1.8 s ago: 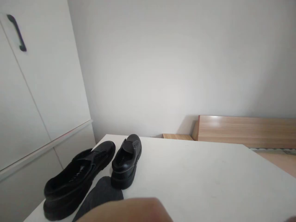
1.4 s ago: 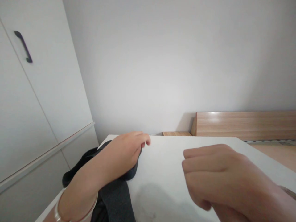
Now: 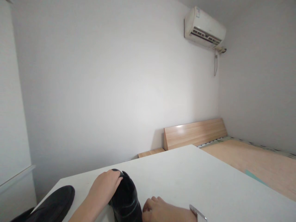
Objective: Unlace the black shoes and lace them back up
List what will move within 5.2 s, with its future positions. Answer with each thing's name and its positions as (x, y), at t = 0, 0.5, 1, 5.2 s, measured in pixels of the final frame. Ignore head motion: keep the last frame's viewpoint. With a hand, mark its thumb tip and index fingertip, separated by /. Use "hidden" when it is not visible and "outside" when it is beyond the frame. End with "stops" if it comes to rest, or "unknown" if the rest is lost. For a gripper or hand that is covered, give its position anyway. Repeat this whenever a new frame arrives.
black leather shoe: (126, 199) (134, 199) (148, 205) (159, 214)
grey insole: hidden (166, 191) (161, 171) hidden
left hand: (119, 177)/(118, 182) (124, 171)/(121, 182) (136, 171)/(132, 184) unknown
right hand: outside (169, 195)/(163, 191) (161, 176)/(161, 175) (175, 176)/(172, 181)

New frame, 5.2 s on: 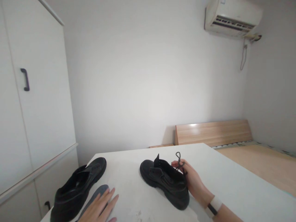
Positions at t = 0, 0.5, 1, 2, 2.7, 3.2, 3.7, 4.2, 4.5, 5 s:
black leather shoe: (164, 182) (152, 188) (152, 183) stops
black shoelace: (179, 164) (170, 174) (167, 159) (167, 185) (143, 160) (143, 160) (148, 165) stops
right hand: (179, 160)/(177, 163) (168, 161)/(166, 167) (168, 149)/(167, 149) (160, 171)/(157, 168) (186, 143)/(185, 147) (201, 142)/(200, 144) (163, 168)/(162, 169) (160, 172)/(159, 174) (159, 172)/(157, 174) (159, 171)/(155, 173)

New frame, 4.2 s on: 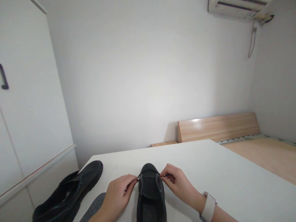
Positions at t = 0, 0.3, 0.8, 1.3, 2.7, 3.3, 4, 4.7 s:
black shoelace: (149, 171) (149, 171) (149, 172) (150, 172) (150, 174) (148, 174) (147, 176) (132, 149)
left hand: (136, 181)/(139, 185) (136, 179)/(139, 183) (139, 177)/(144, 178) (145, 183)/(146, 171) (141, 181)/(144, 182) (141, 180)/(145, 181) (147, 188)/(145, 182) (142, 182)/(138, 171)
right hand: (163, 178)/(161, 181) (162, 177)/(160, 181) (161, 176)/(157, 180) (159, 177)/(155, 183) (163, 187)/(155, 186) (157, 182)/(151, 183) (152, 176)/(148, 180) (148, 93)/(147, 93)

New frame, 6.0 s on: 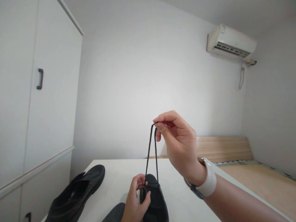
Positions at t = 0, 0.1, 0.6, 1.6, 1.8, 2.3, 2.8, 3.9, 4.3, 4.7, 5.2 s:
black shoelace: (152, 155) (153, 155) (153, 156) (163, 151) (166, 153) (161, 188) (158, 193) (154, 194) stops
left hand: (147, 191)/(144, 177) (147, 191)/(142, 176) (148, 190)/(143, 178) (156, 171)/(156, 170) (170, 150)/(169, 149) (122, 136)/(124, 137) (120, 167)/(118, 166) (141, 199)/(146, 203) (143, 200)/(145, 205) (144, 196)/(145, 206) (144, 197)/(148, 194)
right hand: (158, 122)/(156, 124) (159, 122)/(158, 122) (162, 122)/(160, 122) (172, 115)/(173, 115) (173, 121)/(174, 120) (210, 137)/(209, 138) (198, 178)/(194, 176) (168, 197)/(166, 204) (168, 197)/(165, 205) (168, 198)/(165, 206) (164, 212)/(159, 193)

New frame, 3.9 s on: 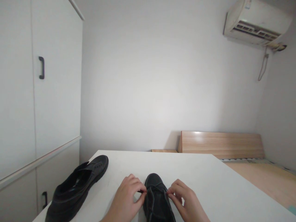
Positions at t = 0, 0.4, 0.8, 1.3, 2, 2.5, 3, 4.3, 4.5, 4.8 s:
black leather shoe: (158, 200) (158, 200) (158, 200) (157, 200) (158, 206) (159, 210) stops
black shoelace: (156, 188) (155, 188) (156, 188) (156, 187) (158, 187) (169, 191) (169, 175) (159, 192) stops
left hand: (142, 193)/(147, 197) (144, 193)/(147, 198) (146, 189)/(146, 199) (145, 191)/(150, 187) (146, 195)/(152, 196) (156, 151)/(156, 153) (174, 151)/(175, 157) (130, 178)/(130, 180) (145, 191)/(147, 197) (141, 195)/(145, 201)
right hand: (170, 193)/(168, 200) (171, 192)/(168, 200) (171, 193)/(168, 201) (166, 207)/(162, 188) (174, 201)/(160, 195) (190, 152)/(186, 155) (178, 150)/(173, 143) (192, 187)/(188, 190) (175, 198)/(172, 205) (172, 197)/(168, 204)

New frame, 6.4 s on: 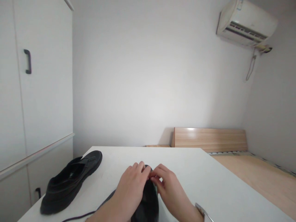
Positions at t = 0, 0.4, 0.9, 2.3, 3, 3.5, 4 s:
black shoelace: (151, 176) (150, 174) (150, 173) (147, 183) (148, 184) (148, 179) (153, 173)
left hand: (144, 175)/(148, 178) (146, 148)/(147, 151) (157, 152)/(155, 156) (134, 188)/(138, 194) (140, 195)/(144, 192) (139, 191)/(146, 197) (157, 172)/(154, 174)
right hand: (154, 176)/(149, 181) (167, 146)/(165, 148) (155, 156)/(153, 152) (162, 193)/(157, 197) (157, 199)/(149, 192) (157, 198)/(149, 198) (156, 161)/(155, 165)

